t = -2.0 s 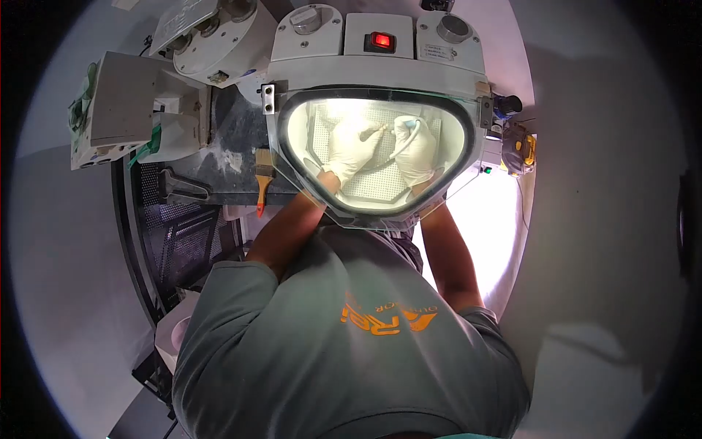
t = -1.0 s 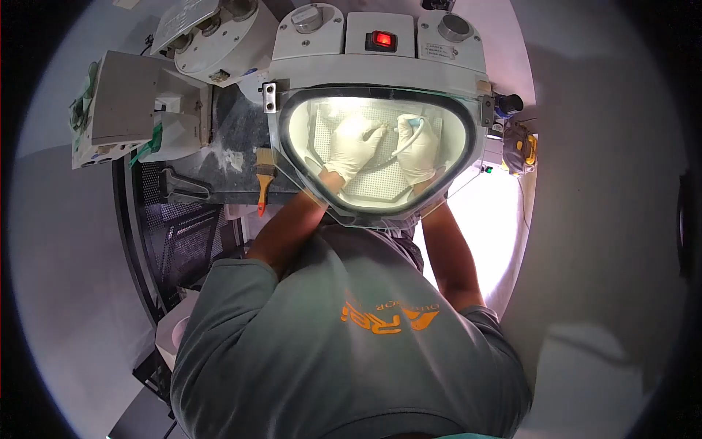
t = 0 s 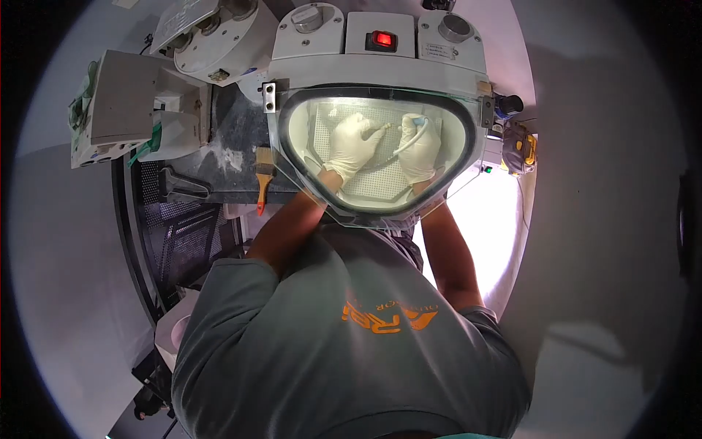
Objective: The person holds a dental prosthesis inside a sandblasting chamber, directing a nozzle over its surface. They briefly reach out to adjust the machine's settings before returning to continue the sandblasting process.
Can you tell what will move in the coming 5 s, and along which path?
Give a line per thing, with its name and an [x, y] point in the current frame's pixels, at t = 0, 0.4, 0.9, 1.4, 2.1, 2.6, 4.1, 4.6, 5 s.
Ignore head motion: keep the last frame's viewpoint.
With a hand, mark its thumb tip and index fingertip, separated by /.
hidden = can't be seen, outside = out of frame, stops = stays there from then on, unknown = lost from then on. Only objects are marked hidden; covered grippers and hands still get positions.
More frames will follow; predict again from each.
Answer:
left hand: [382, 132]/[379, 125] [383, 131]/[380, 125] [383, 131]/[379, 126] [382, 132]/[381, 128] [385, 134]/[381, 120] [387, 132]/[384, 118] [382, 135]/[378, 130] [382, 133]/[382, 128] [383, 134]/[379, 110]

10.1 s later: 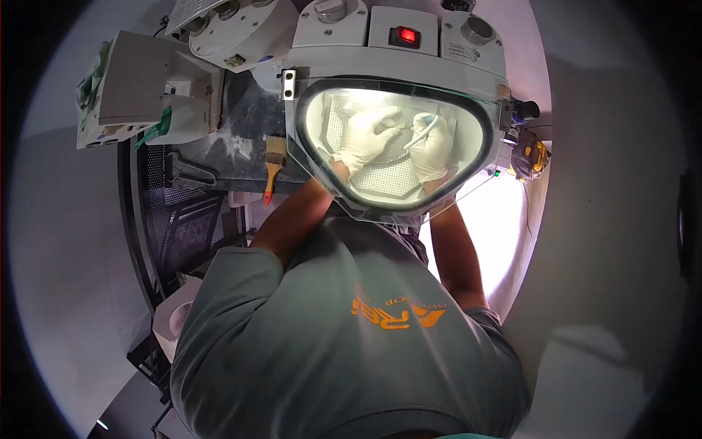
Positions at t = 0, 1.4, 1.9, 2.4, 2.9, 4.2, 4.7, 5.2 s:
left hand: [398, 129]/[394, 110] [399, 131]/[395, 110] [391, 132]/[397, 109] [395, 133]/[396, 125] [396, 135]/[398, 130] [395, 131]/[399, 109] stops

